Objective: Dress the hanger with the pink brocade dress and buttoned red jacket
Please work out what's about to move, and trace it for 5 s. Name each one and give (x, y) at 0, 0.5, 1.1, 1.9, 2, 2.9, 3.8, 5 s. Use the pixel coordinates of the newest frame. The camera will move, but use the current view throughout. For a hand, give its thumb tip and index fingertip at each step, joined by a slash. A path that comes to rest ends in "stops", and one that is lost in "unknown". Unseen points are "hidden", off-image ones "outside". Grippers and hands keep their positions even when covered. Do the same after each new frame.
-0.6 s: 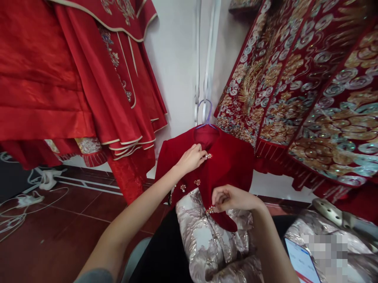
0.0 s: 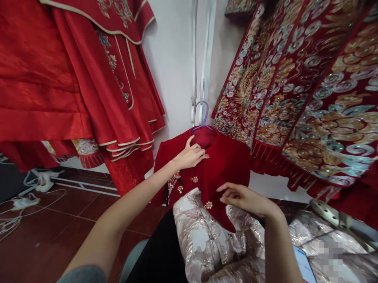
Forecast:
red velvet jacket: (205, 170) (214, 169) (204, 142) (243, 185) (167, 187) stops
pink brocade dress: (210, 238) (210, 238) (210, 238) (204, 213) (205, 214) (205, 220) (206, 219) (207, 214)
left hand: (206, 159)/(206, 159) (197, 162)/(191, 164) (179, 144)/(180, 147) (172, 147)/(170, 145) (174, 145)/(173, 144) (161, 166)/(160, 169) (178, 142)/(177, 148) (180, 147)/(182, 153)
right hand: (222, 200)/(219, 195) (190, 152)/(200, 142) (225, 147)/(234, 146) (228, 147)/(236, 151) (230, 147)/(235, 149) (234, 178)/(235, 178) (253, 167)/(253, 171) (236, 142)/(236, 140)

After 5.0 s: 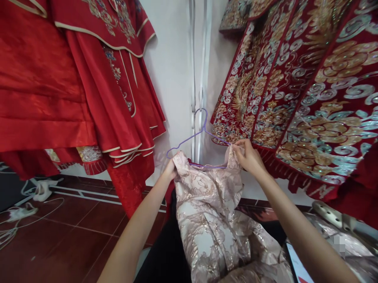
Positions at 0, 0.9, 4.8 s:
pink brocade dress: (210, 219) (209, 221) (209, 209)
left hand: (181, 152)/(183, 158) (161, 162)/(160, 159) (180, 166)/(179, 165)
right hand: (235, 147)/(235, 144) (236, 147)/(236, 148) (235, 165)/(236, 165)

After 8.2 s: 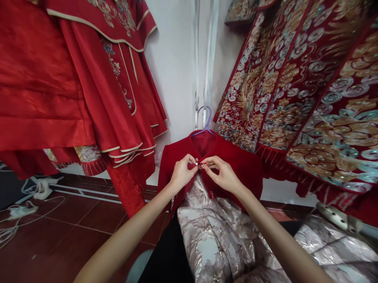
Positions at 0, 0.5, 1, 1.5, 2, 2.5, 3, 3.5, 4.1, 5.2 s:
red velvet jacket: (211, 159) (210, 159) (210, 159) (209, 158) (209, 166) (210, 169) (208, 173) (208, 175) (208, 173) (207, 171)
left hand: (198, 167)/(196, 165) (202, 169)/(201, 166) (201, 167)/(202, 167) (202, 168)/(204, 167) (182, 196)/(182, 189) (191, 196)/(194, 184) (200, 201)/(203, 203) (178, 183)/(177, 175) (179, 181)/(179, 174) (175, 181)/(174, 175)
right hand: (206, 169)/(201, 164) (207, 164)/(201, 161) (206, 165)/(203, 162) (206, 168)/(205, 160) (211, 188)/(213, 181) (233, 182)/(235, 178) (197, 197)/(200, 189) (198, 196)/(196, 189) (187, 176)/(185, 174) (206, 185)/(203, 183)

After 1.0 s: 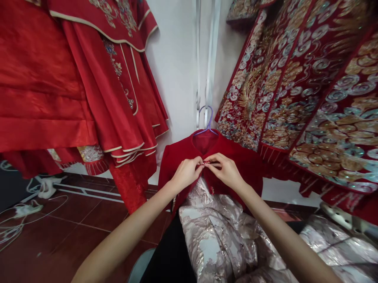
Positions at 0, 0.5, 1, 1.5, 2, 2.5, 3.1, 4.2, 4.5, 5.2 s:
red velvet jacket: (211, 159) (211, 158) (210, 166) (211, 168) (210, 173) (210, 174) (210, 172) (209, 171) (209, 172) (207, 168)
left hand: (203, 166)/(204, 166) (204, 168)/(206, 166) (183, 196)/(184, 189) (193, 196)/(195, 184) (202, 201)/(205, 202) (180, 182)/(179, 175) (181, 181)/(181, 174) (177, 181)/(176, 175) (186, 200)/(185, 200) (204, 183)/(203, 180)
right hand: (207, 165)/(205, 162) (208, 168)/(207, 159) (213, 187)/(214, 180) (235, 182)/(237, 178) (199, 196)/(201, 188) (200, 195)/(198, 189) (189, 176)/(187, 174) (208, 185)/(205, 183) (224, 199)/(223, 204) (234, 184)/(234, 177)

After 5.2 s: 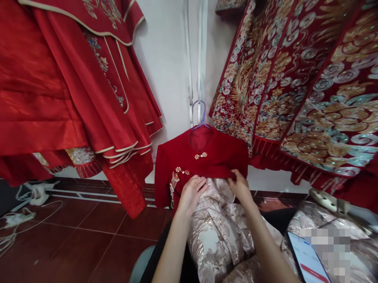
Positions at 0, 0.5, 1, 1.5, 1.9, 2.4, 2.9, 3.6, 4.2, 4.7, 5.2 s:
left hand: (200, 179)/(200, 176) (212, 181)/(210, 172) (239, 192)/(241, 183) (238, 215)/(237, 186) (256, 244)/(261, 227) (202, 210)/(209, 205) (191, 210)/(183, 200) (191, 200)/(190, 197) (193, 199)/(191, 195) (191, 198)/(191, 195) (187, 198)/(187, 193)
right hand: (229, 177)/(230, 171) (240, 173)/(238, 172) (247, 171)/(242, 168) (238, 173)/(234, 170) (236, 174)/(232, 172) (221, 190)/(218, 192) (203, 204)/(205, 198) (193, 196)/(195, 195) (194, 196)/(195, 193) (194, 194)/(195, 193) (197, 193)/(199, 189)

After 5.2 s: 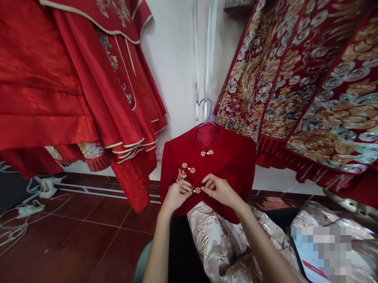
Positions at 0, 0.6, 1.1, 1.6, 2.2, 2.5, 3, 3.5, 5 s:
red velvet jacket: (208, 167) (208, 166) (208, 166) (208, 167) (209, 166) (209, 166) (213, 165) (213, 166) (221, 162)
left hand: (192, 192)/(192, 188) (197, 193)/(194, 191) (199, 191)/(195, 191) (188, 170)/(189, 170) (189, 168)/(190, 168) (189, 166)/(191, 170) (210, 153)/(208, 152) (212, 155)/(212, 155) (197, 159)/(189, 161)
right hand: (202, 187)/(203, 184) (210, 182)/(209, 182) (200, 192)/(198, 189) (204, 194)/(203, 191) (205, 194)/(204, 192) (209, 197)/(208, 195) (225, 199)/(223, 196) (235, 176)/(231, 165) (200, 149)/(215, 147)

